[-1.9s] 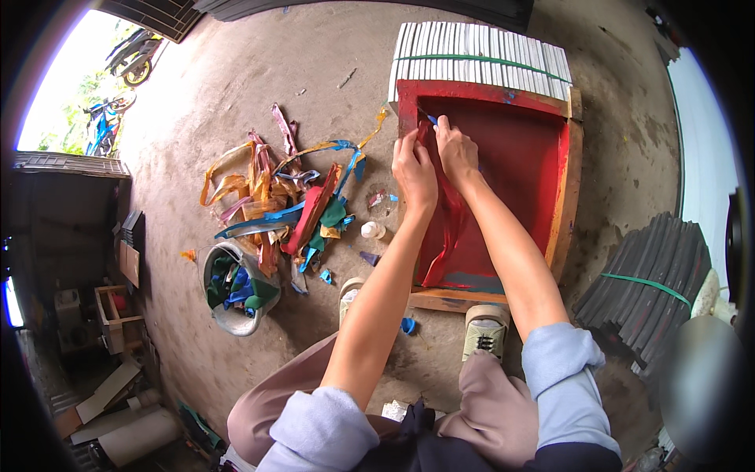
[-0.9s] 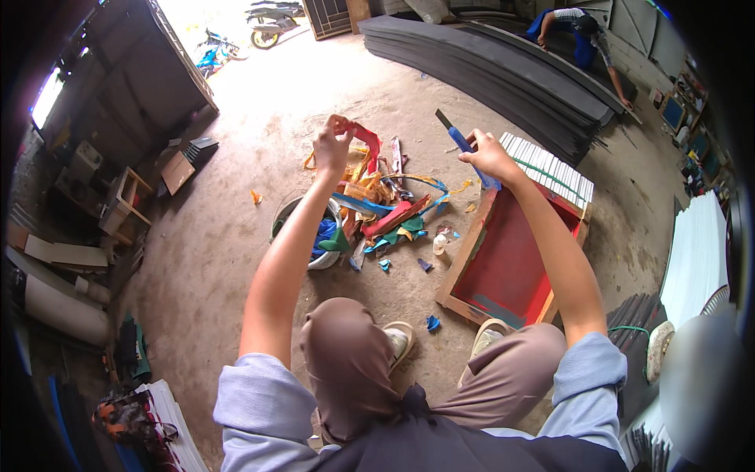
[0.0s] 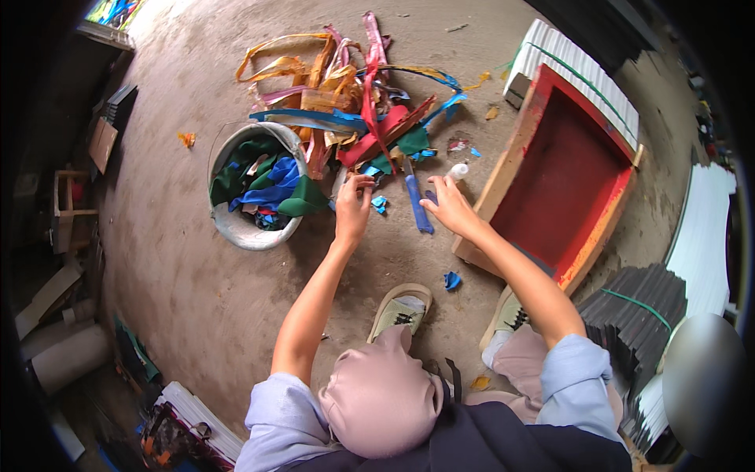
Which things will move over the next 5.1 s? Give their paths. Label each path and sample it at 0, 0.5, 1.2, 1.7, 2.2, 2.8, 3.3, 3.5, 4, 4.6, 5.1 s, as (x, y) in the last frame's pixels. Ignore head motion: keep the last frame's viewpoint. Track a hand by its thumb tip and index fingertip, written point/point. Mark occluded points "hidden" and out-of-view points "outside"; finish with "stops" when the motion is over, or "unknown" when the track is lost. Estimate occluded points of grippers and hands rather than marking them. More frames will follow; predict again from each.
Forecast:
left hand: (372, 188)/(372, 179) (475, 194)/(483, 183) (535, 261)/(538, 258) (548, 275)/(550, 270) (545, 273)/(549, 273) (551, 284)/(549, 280) (547, 287)/(546, 284) (546, 286)/(547, 281) (547, 289)/(547, 279) (546, 281)/(546, 279) (550, 280)/(548, 276)
right hand: (425, 201)/(435, 181) (629, 227)/(636, 214) (565, 280)/(566, 275) (558, 295)/(563, 288) (558, 292)/(562, 286) (563, 291)/(566, 288) stops

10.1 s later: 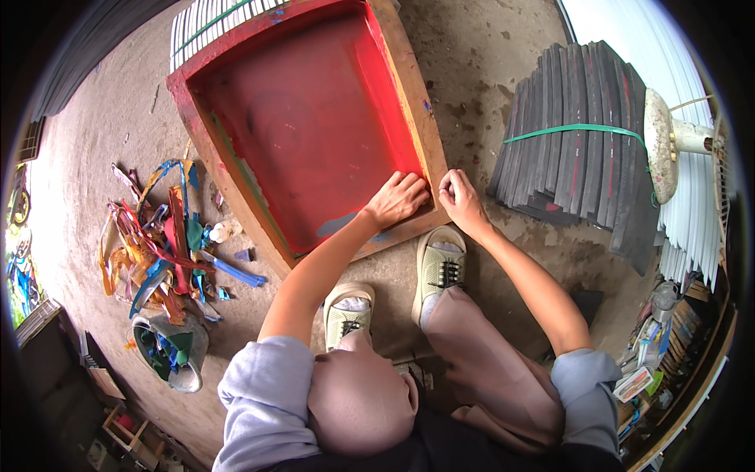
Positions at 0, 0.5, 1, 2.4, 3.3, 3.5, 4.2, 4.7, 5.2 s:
red and orange tape strip: (399, 106) (399, 106) (399, 106) (399, 106) (393, 151) (400, 152) (407, 155) (422, 174) (424, 180)
left hand: (416, 202)/(420, 196) (421, 203)/(422, 197) (417, 206)/(420, 201) (412, 204)/(418, 203) (369, 155)/(366, 150) (371, 156)/(372, 149) (382, 193)/(380, 174) (363, 211)/(361, 198) (387, 191)/(387, 185)
right hand: (443, 190)/(446, 185) (435, 202)/(444, 185) (434, 204)/(443, 186) (433, 207)/(443, 184) (436, 204)/(446, 185) (437, 203)/(446, 178) (404, 147)/(404, 132) (429, 162)/(427, 143) (432, 186)/(428, 181)

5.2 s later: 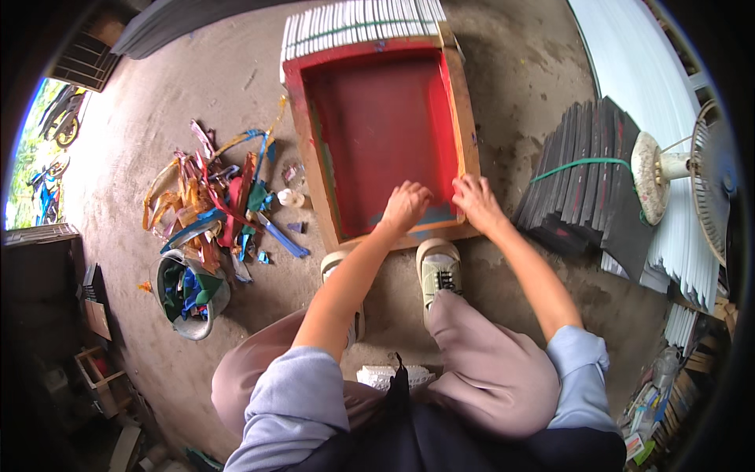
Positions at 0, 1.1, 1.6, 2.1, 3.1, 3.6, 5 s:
red and orange tape strip: (458, 198) (461, 174) (461, 175) (462, 175) (445, 179) (435, 176) (448, 119)
left hand: (426, 201)/(427, 197) (441, 210)/(442, 202) (437, 218)/(442, 213) (452, 219)/(456, 216) (433, 196)/(433, 192) (424, 198)/(421, 194) (414, 186)/(413, 142)
right hand: (463, 204)/(461, 200) (465, 177)/(474, 175) (465, 175)/(475, 174) (467, 175)/(476, 174) (461, 186)/(453, 179) (449, 142)/(437, 150) (453, 132)/(453, 141)

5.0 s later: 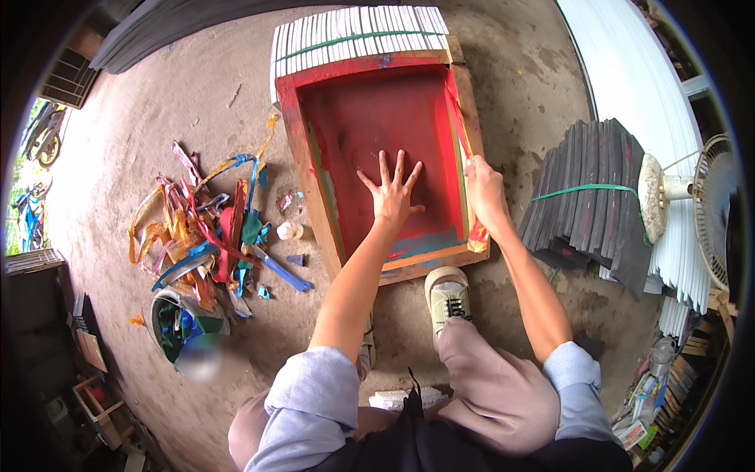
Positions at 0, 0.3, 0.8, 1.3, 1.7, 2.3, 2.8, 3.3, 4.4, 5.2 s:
wooden screen-printing frame with red mesh: (383, 165) (383, 165) (383, 165) (407, 168) (412, 179) (412, 172) (398, 160) (410, 179) (412, 186) (427, 187)
red and orange tape strip: (466, 147) (472, 133) (490, 138) (551, 169) (590, 169) (480, 188) (497, 146) (519, 196) (487, 158) (498, 185)
right hand: (470, 161)/(469, 169) (481, 158)/(480, 167) (498, 160)/(498, 170) (568, 215)/(572, 214) (623, 130)/(603, 110) (508, 118)/(494, 135) (491, 161)/(477, 176) (507, 240)/(500, 252) (535, 118)/(541, 126) (497, 100)/(499, 113)

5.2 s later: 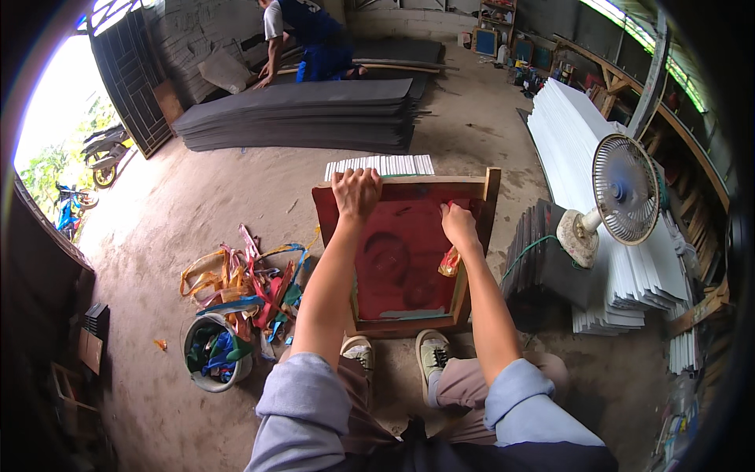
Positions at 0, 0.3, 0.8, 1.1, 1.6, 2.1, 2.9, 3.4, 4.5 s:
red and orange tape strip: (451, 254) (440, 222) (448, 223) (472, 275) (467, 273) (452, 284) (460, 268) (435, 219) (415, 225)
left hand: (373, 171)/(367, 182) (378, 169)/(373, 178) (392, 168)/(387, 175) (405, 182)/(385, 183) (396, 212)/(363, 197) (401, 200)/(367, 191) (398, 192)/(367, 188) (381, 167)/(370, 181) (378, 169)/(369, 182)
right hand: (441, 204)/(447, 213) (438, 217)/(444, 231) (446, 229)/(452, 242) (471, 227)/(494, 227) (490, 218)/(486, 229) (473, 229)/(469, 234) (428, 214)/(450, 209) (427, 207)/(428, 220) (416, 237)/(423, 249)

